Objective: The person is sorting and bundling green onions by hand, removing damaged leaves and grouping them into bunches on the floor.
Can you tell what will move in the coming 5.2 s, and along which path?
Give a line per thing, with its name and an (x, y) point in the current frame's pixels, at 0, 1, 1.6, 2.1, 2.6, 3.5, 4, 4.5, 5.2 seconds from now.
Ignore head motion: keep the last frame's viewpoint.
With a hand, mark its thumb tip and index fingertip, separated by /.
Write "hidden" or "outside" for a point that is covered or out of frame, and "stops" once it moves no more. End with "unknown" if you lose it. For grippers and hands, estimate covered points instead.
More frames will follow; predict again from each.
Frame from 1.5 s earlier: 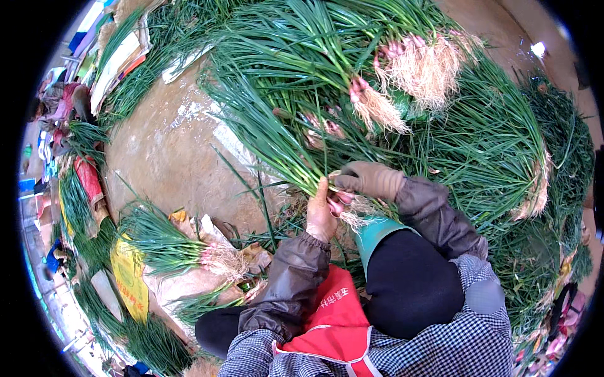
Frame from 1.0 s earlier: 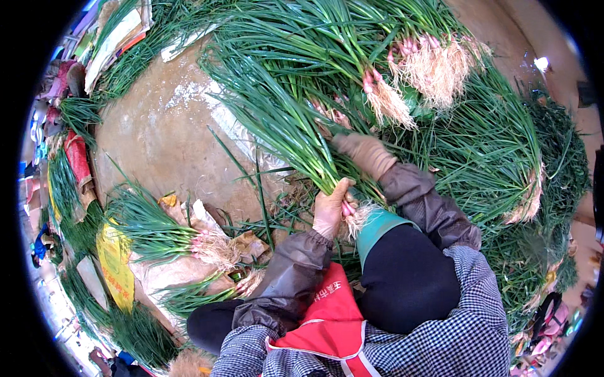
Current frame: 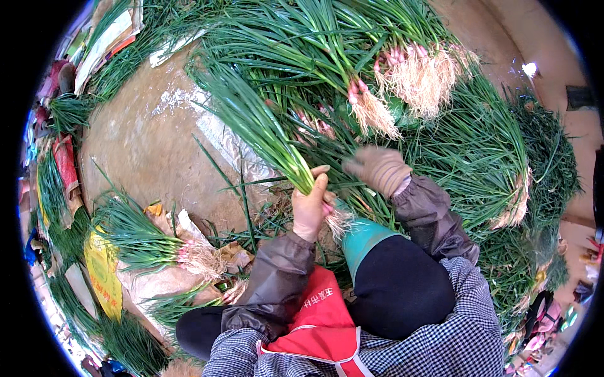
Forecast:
large bunch of green onions: (274, 143) (271, 150) (283, 147) (273, 145) (272, 149) (280, 159) (281, 160) (287, 158) (277, 147)
small cluster of green onions: (336, 57) (336, 57) (336, 57) (339, 61) (321, 75) (324, 97) (324, 97) (324, 97) (305, 139)
left hand: (326, 177)/(329, 167) (313, 173)/(326, 173) (330, 181)/(340, 190) (320, 172)/(321, 162) (326, 181)/(331, 179) (333, 190)/(336, 193) (335, 188)/(339, 193) (339, 185)/(343, 190) (325, 179)/(332, 173)
right hand: (356, 160)/(364, 151) (337, 180)/(337, 173) (335, 157)/(340, 151) (353, 98)/(362, 101) (360, 110)/(365, 105) (324, 163)/(324, 160) (354, 169)/(360, 172) (365, 184)/(370, 181) (341, 181)/(342, 167)

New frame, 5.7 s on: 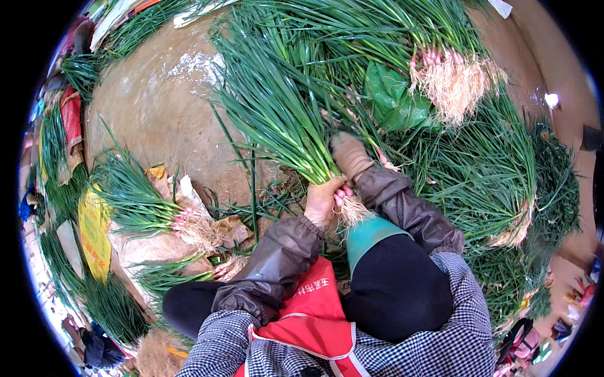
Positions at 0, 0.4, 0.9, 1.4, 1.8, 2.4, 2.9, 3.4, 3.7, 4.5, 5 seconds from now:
large bunch of green onions: (291, 134) (292, 139) (290, 141) (290, 140) (289, 136) (276, 138) (292, 139) (276, 130) (305, 111) (308, 124) (308, 119)
single slender green onion: hidden (355, 120) (345, 119) (348, 116) (360, 116) (360, 116) (360, 116) (346, 88) (408, 48) hidden hidden
left hand: (341, 178)/(347, 181) (334, 177)/(336, 187) (334, 179)/(343, 187) (331, 178)/(338, 187) (329, 177)/(336, 177) (318, 178)/(328, 172) (332, 185)/(342, 186) (318, 170)/(330, 169) (338, 159)/(355, 151) (346, 174)/(350, 168) (352, 177)/(354, 173)
right hand: (335, 150)/(333, 141) (331, 143)/(331, 148) (354, 146)/(348, 140) (362, 162)/(358, 156) (373, 170)/(381, 167) (346, 174)/(345, 171) (361, 164)/(363, 167) (384, 124)/(382, 125) (406, 114)/(408, 118) (314, 143)/(323, 139) (317, 138)/(322, 135)

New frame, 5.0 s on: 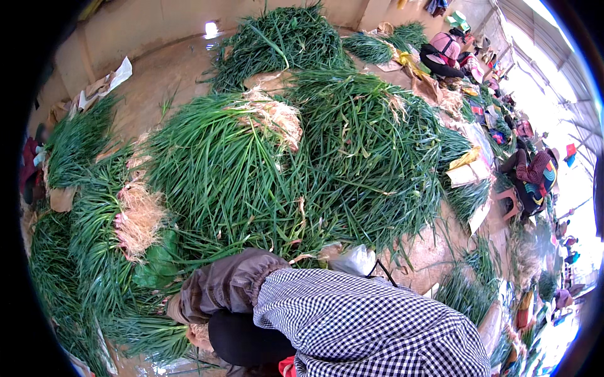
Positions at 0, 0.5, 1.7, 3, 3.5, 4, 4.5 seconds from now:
large bunch of green onions: (155, 336) (151, 334) (182, 376) (200, 355) (212, 347) (255, 323) outside
handful of thin green onions: hidden hidden hidden hidden (174, 314) outside outside
left hand: (194, 314)/(193, 311) (189, 316)/(189, 314) outside (232, 339)/(233, 337) (230, 329)/(232, 327) (232, 319)/(236, 317) (193, 363)/(191, 357)
right hand: (178, 321)/(179, 316) (176, 325)/(173, 319) (187, 348)/(190, 337) (221, 330)/(222, 327) (214, 341)/(216, 338) outside (97, 249)/(101, 246)

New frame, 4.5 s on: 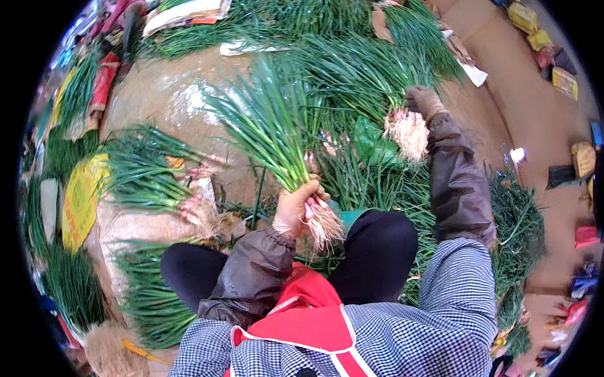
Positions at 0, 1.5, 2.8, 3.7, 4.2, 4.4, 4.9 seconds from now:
large bunch of green onions: (277, 147) (307, 132) (300, 138) (295, 155) (304, 135) (303, 138) (305, 143)
single long-leaved green onion: hidden hidden hidden (358, 139) (361, 126) (361, 128) (349, 132)
left hand: (312, 182)/(315, 180) (331, 167)/(333, 160) (323, 167)/(331, 160) (335, 185)/(333, 190) (333, 174)/(339, 172) (335, 178)/(338, 173) (339, 186)/(338, 186)
right hand: (400, 88)/(398, 91) (375, 139)/(375, 134) (381, 119)/(390, 116) (332, 173)/(334, 175) (361, 169)/(368, 170) (357, 172)/(360, 176) (341, 163)/(343, 166)

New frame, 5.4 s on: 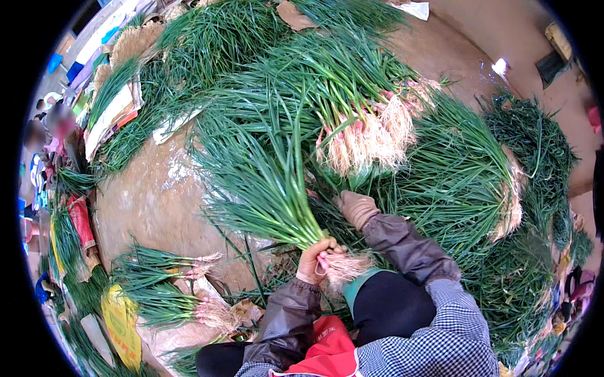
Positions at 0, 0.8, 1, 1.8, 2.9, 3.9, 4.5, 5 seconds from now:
large bunch of green onions: (281, 211) (272, 208) (265, 206) (271, 207) (268, 217) (266, 219) (281, 219) (278, 218)
single thick green onion: hidden hidden hidden hidden (316, 169) (288, 200) hidden hidden
left hand: (329, 242)/(332, 241) (322, 237)/(322, 218) (316, 229)/(315, 216) (314, 231)/(315, 219) (310, 246)/(314, 239) (300, 250)/(303, 244) (318, 246)/(321, 242) (315, 246)/(318, 241)
right hand: (337, 196)/(346, 196) (340, 146)/(346, 138) (324, 214)/(327, 213) (314, 147)/(313, 140) (338, 221)/(347, 216) (311, 227)/(305, 225) (326, 226)/(335, 219) (361, 204)/(358, 195)

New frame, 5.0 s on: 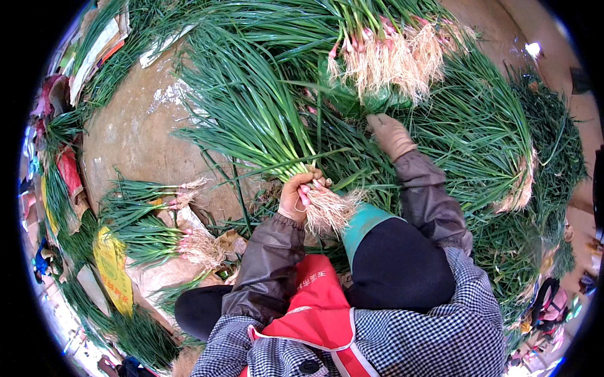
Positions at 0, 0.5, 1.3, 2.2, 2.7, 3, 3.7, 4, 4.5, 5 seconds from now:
large bunch of green onions: (268, 139) (257, 133) (258, 128) (251, 130) (260, 137) (260, 131) (257, 137) (263, 136) (266, 140) (267, 141)
left hand: (310, 175)/(314, 171) (295, 170)/(300, 162) (300, 162)/(306, 155) (302, 167)/(309, 154) (315, 158)/(331, 144) (313, 158)/(329, 148) (300, 164)/(313, 161) (304, 166)/(315, 173) (301, 172)/(311, 183) (308, 170)/(320, 177)
right hand: (368, 133)/(366, 122) (389, 154)/(388, 150) (328, 167)/(324, 160) (347, 42)/(363, 21) (388, 73)/(390, 53) (384, 51)/(390, 31) (331, 130)/(326, 138) (308, 134)/(304, 143) (319, 129)/(308, 141) (350, 149)/(344, 144)

